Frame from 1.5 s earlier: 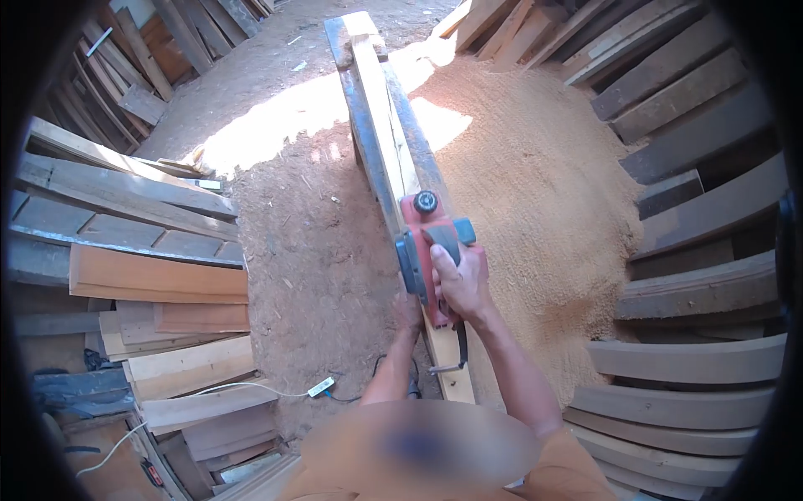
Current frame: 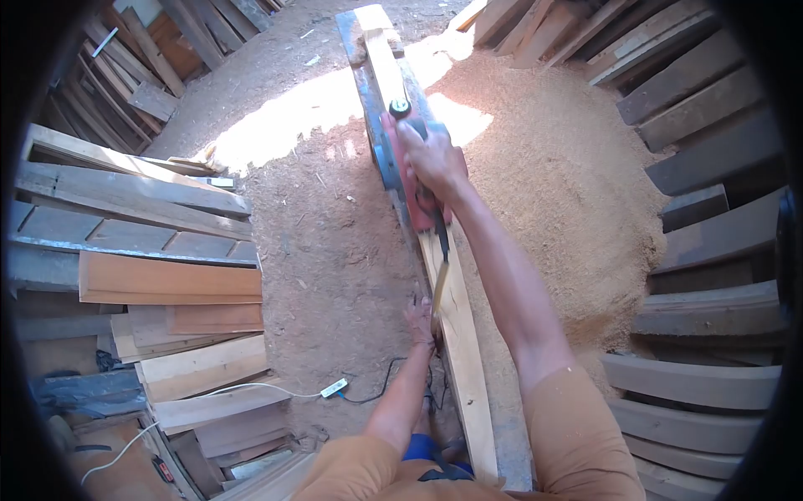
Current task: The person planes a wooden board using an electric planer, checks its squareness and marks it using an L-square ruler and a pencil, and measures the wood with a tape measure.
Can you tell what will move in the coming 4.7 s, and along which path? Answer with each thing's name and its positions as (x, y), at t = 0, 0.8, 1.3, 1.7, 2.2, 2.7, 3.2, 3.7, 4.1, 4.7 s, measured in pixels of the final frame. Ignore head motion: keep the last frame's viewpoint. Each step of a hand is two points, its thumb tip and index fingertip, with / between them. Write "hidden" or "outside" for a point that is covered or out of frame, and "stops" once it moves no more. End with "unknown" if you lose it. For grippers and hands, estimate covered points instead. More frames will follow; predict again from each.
red and blue electric planer: (412, 165) (496, 397) (464, 251) (522, 490) outside outside outside stops
long pale wooden board: (434, 250) (434, 250) (434, 250) (434, 250) (434, 250) (434, 250) (456, 379) (454, 413) (529, 395) (502, 330)
metal L-square ruler: hidden hidden hidden (388, 308) (464, 436) (468, 470) (459, 472) (446, 474) outside (262, 454)
left hand: (428, 300)/(419, 288) (427, 298)/(417, 283) (425, 295)/(418, 283) (427, 301)/(415, 286) (481, 437)/(461, 413) (483, 482)/(466, 451) (433, 456)/(431, 464) (466, 476)/(454, 476) outside (252, 469)/(240, 453)
right hand: (400, 125)/(408, 155) (485, 423)/(486, 403) (458, 206)/(450, 218) (540, 442)/(532, 437) outside/(530, 496) outside/(511, 494) (480, 490)/(506, 474) outside unknown

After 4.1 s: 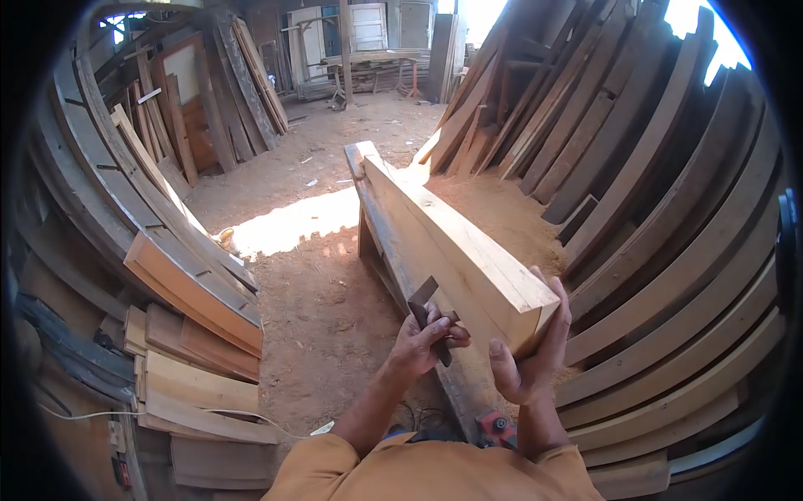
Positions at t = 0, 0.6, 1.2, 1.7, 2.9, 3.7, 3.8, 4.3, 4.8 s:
long pale wooden board: (452, 244) (434, 223) (420, 250) (420, 252) (417, 240) (443, 216) (441, 217) (435, 275) (423, 303)
metal L-square ruler: (424, 304) (319, 303) (391, 204) (428, 205) (412, 187) (304, 243) (303, 245) (343, 283) (329, 304)
left hand: (448, 324)/(438, 325) (304, 322)/(299, 310) (355, 235)/(353, 229) (390, 225)/(392, 220) (382, 200)/(383, 200) (292, 276)/(292, 278) (291, 280)/(291, 281) (328, 310)/(327, 312) (311, 330)/(312, 333)
right hand: (494, 346)/(557, 281) (461, 306)/(538, 231) (425, 357)/(500, 287) (432, 366)/(502, 300) (439, 392)/(511, 317) (462, 285)/(543, 202) (470, 286)/(543, 207) (483, 402)/(517, 379) (465, 434)/(487, 419)

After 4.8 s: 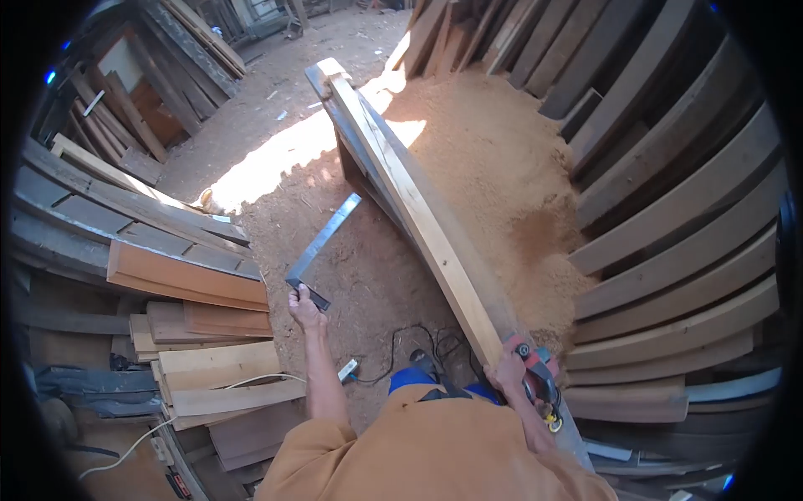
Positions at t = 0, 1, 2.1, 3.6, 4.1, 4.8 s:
red and blue electric planer: (533, 369) (609, 352) (519, 256) (349, 79) (344, 72) (337, 71)
long pale wooden board: (420, 225) (436, 240) (340, 60) stops
left hand: (302, 283)/(303, 287) (468, 325)/(445, 311) (495, 400)/(495, 393) (362, 164)/(359, 172) (364, 156)/(353, 158) (363, 159)/(353, 161)
right hand: (488, 368)/(509, 348) (535, 379)/(537, 368) (484, 297)/(483, 298) (367, 108)/(372, 122) (351, 85)/(358, 99) (334, 61)/(338, 72)

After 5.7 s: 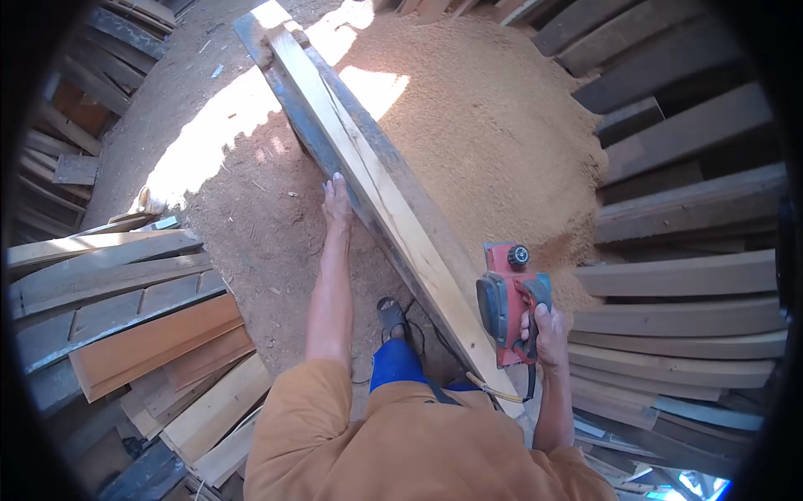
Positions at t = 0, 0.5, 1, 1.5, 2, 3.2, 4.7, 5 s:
red and blue electric planer: (512, 302) (607, 439) (570, 461) (564, 466) (568, 477) outside stops
long pale wooden board: (391, 213) (414, 263) (433, 286) (434, 288) (436, 290) (424, 312) (483, 377) (540, 418)
left hand: (337, 174)/(343, 169) (467, 334)/(455, 321) (500, 392)/(478, 371) (507, 412)/(482, 388) (473, 410)/(450, 406) (481, 435)/(475, 424) (508, 453)/(515, 440) outside
right hand: (540, 304)/(528, 298) (571, 396)/(567, 387) (544, 420)/(542, 416) (541, 416)/(541, 421) (545, 419)/(552, 402) (487, 429)/(480, 414) (537, 488)/(554, 458) outside

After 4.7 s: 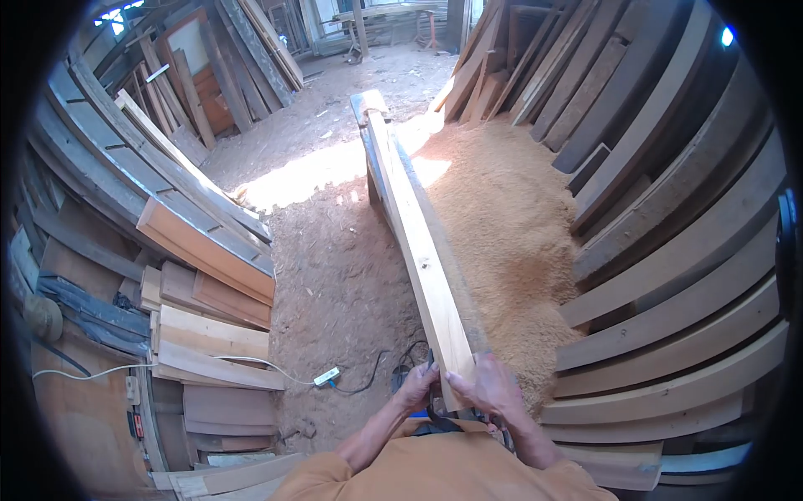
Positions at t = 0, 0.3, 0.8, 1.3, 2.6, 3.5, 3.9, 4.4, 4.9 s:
red and blue electric planer: (483, 391) (483, 391) (483, 391) (483, 391) (483, 391) (483, 391) (483, 391) (483, 391) (500, 363)
long pale wooden board: (419, 244) (436, 224) (429, 188) (436, 193) (418, 208) (444, 205) (431, 246) (419, 267) (419, 267)
metal L-square ruler: hidden (417, 297) (391, 267) (270, 222) (422, 148) (311, 244) (384, 281) (417, 301) (405, 327)
left hand: (436, 365)/(449, 367) (434, 307)/(454, 297) (389, 292)/(384, 284) (269, 255)/(266, 245) (383, 175)/(385, 173) (300, 270)/(299, 269) (370, 279)/(358, 269) (432, 306)/(431, 304) (441, 320)/(434, 306)
right hand: (451, 381)/(480, 362) (455, 371)/(507, 303) (439, 310)/(518, 224) (439, 310)/(519, 223) (426, 361)/(492, 293) (479, 310)/(533, 258) (475, 390)/(500, 371) (455, 399)/(472, 388) (503, 379)/(514, 372)

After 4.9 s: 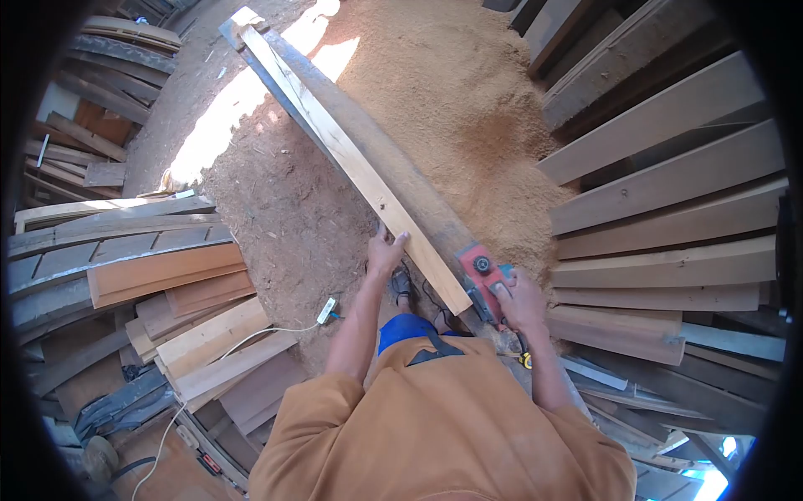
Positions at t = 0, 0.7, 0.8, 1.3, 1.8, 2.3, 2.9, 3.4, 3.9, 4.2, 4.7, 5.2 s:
long pale wooden board: (359, 173) (363, 178) (354, 182) (331, 201) (321, 173) (323, 169) (329, 167) (328, 166) (336, 165) (336, 164) (321, 171) (322, 178)
metal L-square ruler: (369, 252) (368, 299) (368, 306) (360, 325) (363, 323) (363, 324) (369, 319) (370, 318) (378, 315) (376, 314) hidden hidden
left hand: (405, 233)/(392, 217) (378, 299)/(378, 308) (381, 307)/(381, 312) (385, 333)/(370, 331) (384, 329)/(369, 329) (385, 327)/(372, 329) (393, 324)/(382, 325) (392, 323)/(378, 326) (401, 320)/(388, 320) (399, 320)/(387, 318) (372, 309)/(370, 319) (379, 312)/(391, 309)
right hand: (499, 289)/(511, 275) (444, 303)/(461, 280) (437, 308)/(447, 287) (404, 300)/(392, 310) (403, 298)/(398, 311) (407, 295)/(403, 306) (414, 289)/(414, 303) (414, 289)/(416, 304) (419, 287)/(417, 300) (420, 286)/(425, 300) (401, 297)/(404, 302) (398, 336)/(421, 323)

